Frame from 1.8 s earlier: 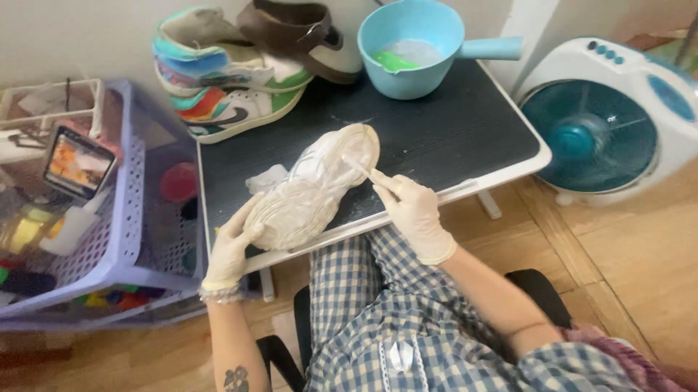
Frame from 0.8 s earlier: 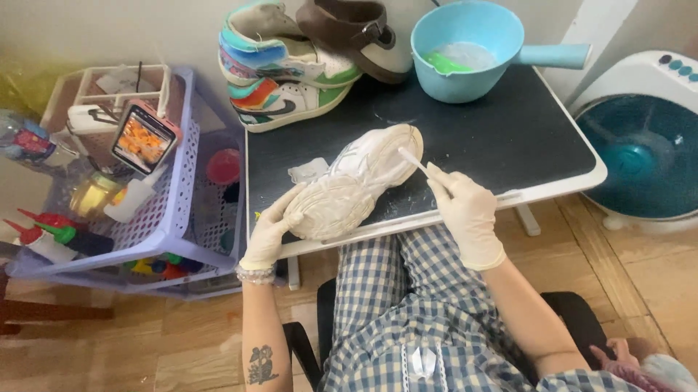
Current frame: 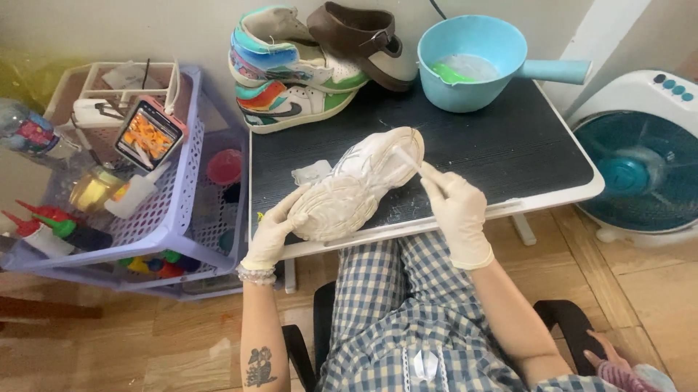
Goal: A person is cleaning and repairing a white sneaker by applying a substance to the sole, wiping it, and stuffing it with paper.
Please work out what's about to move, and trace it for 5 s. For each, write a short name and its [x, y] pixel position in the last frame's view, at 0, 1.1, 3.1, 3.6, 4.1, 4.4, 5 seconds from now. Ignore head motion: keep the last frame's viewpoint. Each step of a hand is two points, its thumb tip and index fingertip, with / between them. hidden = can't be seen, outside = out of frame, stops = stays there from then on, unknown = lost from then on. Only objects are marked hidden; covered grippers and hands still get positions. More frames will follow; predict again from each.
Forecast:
white toothbrush: [419, 169] [422, 154] hidden hidden [411, 109] [435, 171] [423, 166]
right hand: [424, 184]/[424, 170] [421, 168]/[424, 160] outside outside [414, 127]/[417, 115] [428, 182]/[432, 173] [427, 179]/[427, 170]

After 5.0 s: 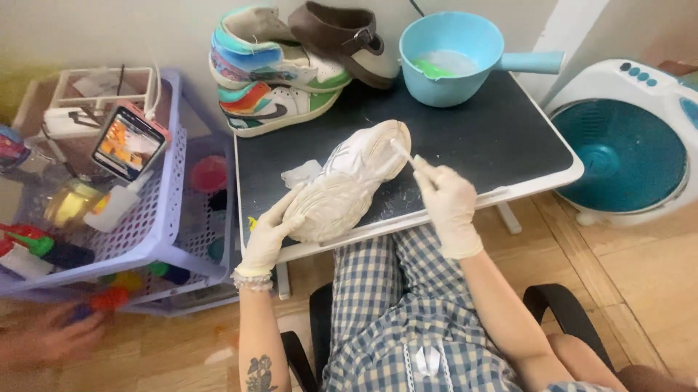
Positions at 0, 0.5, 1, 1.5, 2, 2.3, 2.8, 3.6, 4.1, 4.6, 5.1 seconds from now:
white sneaker: [349, 182] [346, 182] [347, 184] [347, 180] [347, 181] [345, 181] [346, 182] [340, 178] [335, 172] [335, 174] [343, 180]
white toothbrush: [411, 161] [392, 180] [410, 165] [400, 179] [405, 172] [404, 173] [380, 191] [394, 179] [371, 185] [371, 188] [364, 202]
left hand: [307, 214]/[301, 187] [308, 217]/[302, 187] [307, 217]/[301, 188] [308, 215]/[301, 185] [308, 216]/[300, 186] [306, 216]/[300, 187] [307, 216]/[300, 185] [297, 208]/[294, 187] [291, 202]/[292, 185] [290, 203]/[292, 185] [297, 206]/[296, 186]
right hand: [415, 173]/[415, 164] [395, 195]/[397, 185] [414, 182]/[414, 169] [400, 192]/[405, 184] [408, 187]/[413, 182] [407, 188]/[412, 182] [388, 208]/[385, 195] [398, 198]/[398, 184] [377, 203]/[374, 190] [376, 208]/[374, 195] [367, 217]/[363, 207]

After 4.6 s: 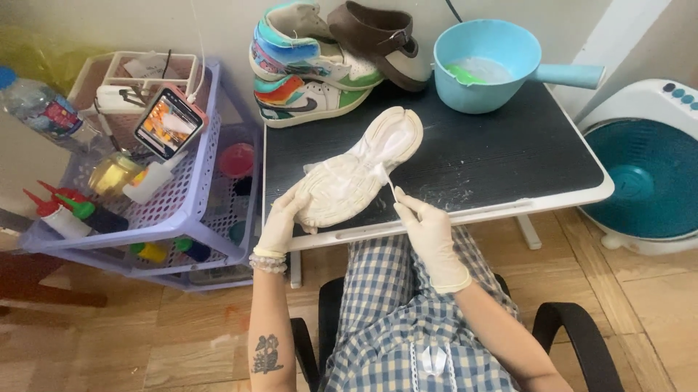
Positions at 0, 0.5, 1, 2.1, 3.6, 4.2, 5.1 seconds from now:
white sneaker: [359, 170] [366, 176] [370, 179] stops
white toothbrush: [393, 187] [385, 200] [397, 184] [380, 210] [393, 186] [433, 167] [437, 160]
left hand: [314, 194]/[316, 177] [319, 197]/[320, 178] [325, 205]/[325, 181] stops
right hand: [396, 207]/[396, 194] [386, 215]/[383, 205] [396, 198]/[396, 189] [379, 223]/[379, 218] [391, 200]/[391, 189] [434, 182]/[434, 170] [433, 166]/[441, 164]

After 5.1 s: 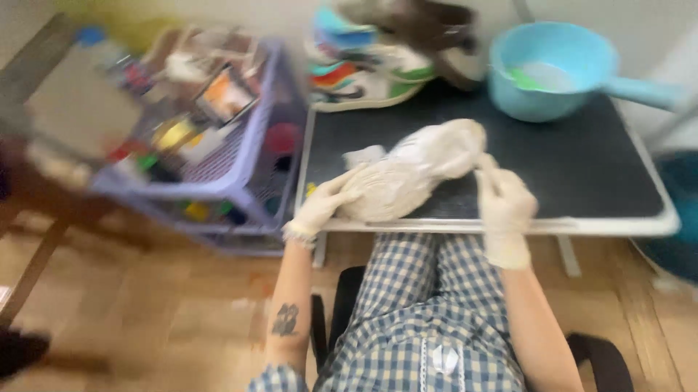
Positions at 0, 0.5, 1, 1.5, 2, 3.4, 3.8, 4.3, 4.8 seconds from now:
white toothbrush: [481, 164] [488, 160] [496, 155] [503, 150] [493, 149] [467, 169] [475, 172] [469, 172] [485, 162]
left hand: [364, 192]/[363, 167] [318, 227]/[302, 203] [420, 195]/[417, 172] [567, 204]/[584, 187] [363, 146]/[408, 130] [372, 177]/[361, 157] [370, 177]/[359, 158] [363, 175]/[361, 160] [364, 175]/[361, 159]
right hand: [476, 170]/[485, 169] [478, 151]/[479, 136] [488, 207]/[492, 193] [471, 176]/[480, 163] [490, 167]/[502, 154] [463, 180]/[473, 181] [476, 181]/[484, 180] [473, 188]/[475, 171] [487, 178]/[493, 164]

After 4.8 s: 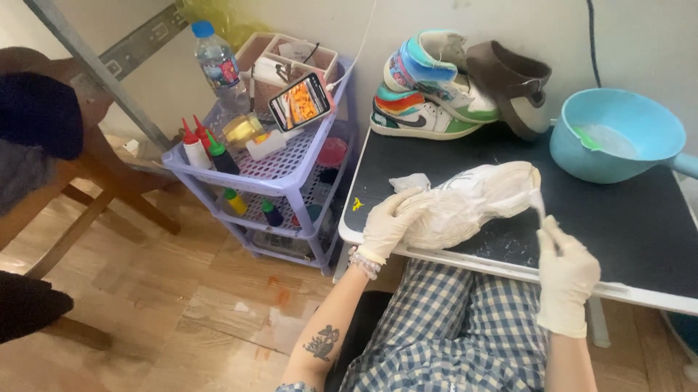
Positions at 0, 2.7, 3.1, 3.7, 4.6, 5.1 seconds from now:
white toothbrush: [542, 218] [532, 217] [517, 219] [512, 219] [518, 226] [538, 218]
right hand: [542, 234]/[551, 221] [535, 232]/[538, 216] [526, 234]/[531, 216] [519, 236]/[522, 227] [512, 237]/[519, 230] [536, 233]/[542, 219]

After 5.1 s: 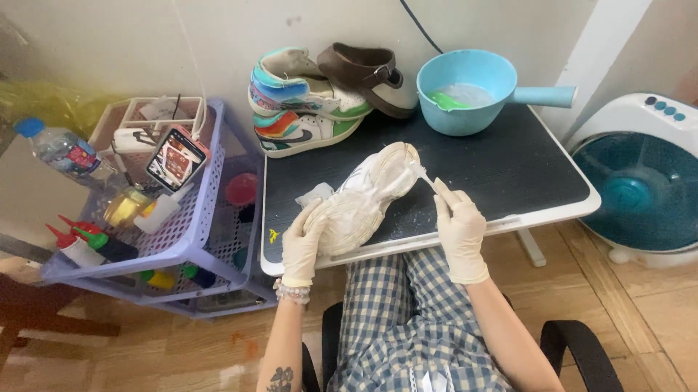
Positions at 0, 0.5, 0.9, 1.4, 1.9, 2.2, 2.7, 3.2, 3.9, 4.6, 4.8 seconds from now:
white toothbrush: [433, 186] [411, 197] [395, 196] [388, 213] [400, 216] [402, 208] [390, 199] [384, 193] [375, 233] [384, 242] [395, 230]
left hand: [329, 216]/[318, 197] [328, 217]/[318, 199] [326, 213]/[316, 197] [327, 211]/[317, 196] [328, 207]/[318, 192] [323, 201]/[313, 192] [325, 212]/[315, 198] stops
right hand: [437, 199]/[436, 186] [409, 209]/[408, 202] [399, 209]/[402, 205] [393, 229]/[393, 225] [404, 229]/[407, 223] [408, 220]/[413, 216] [387, 211]/[397, 209] [383, 204]/[387, 201] [381, 242]/[378, 238] [394, 256]/[387, 249] [400, 240]/[395, 231]

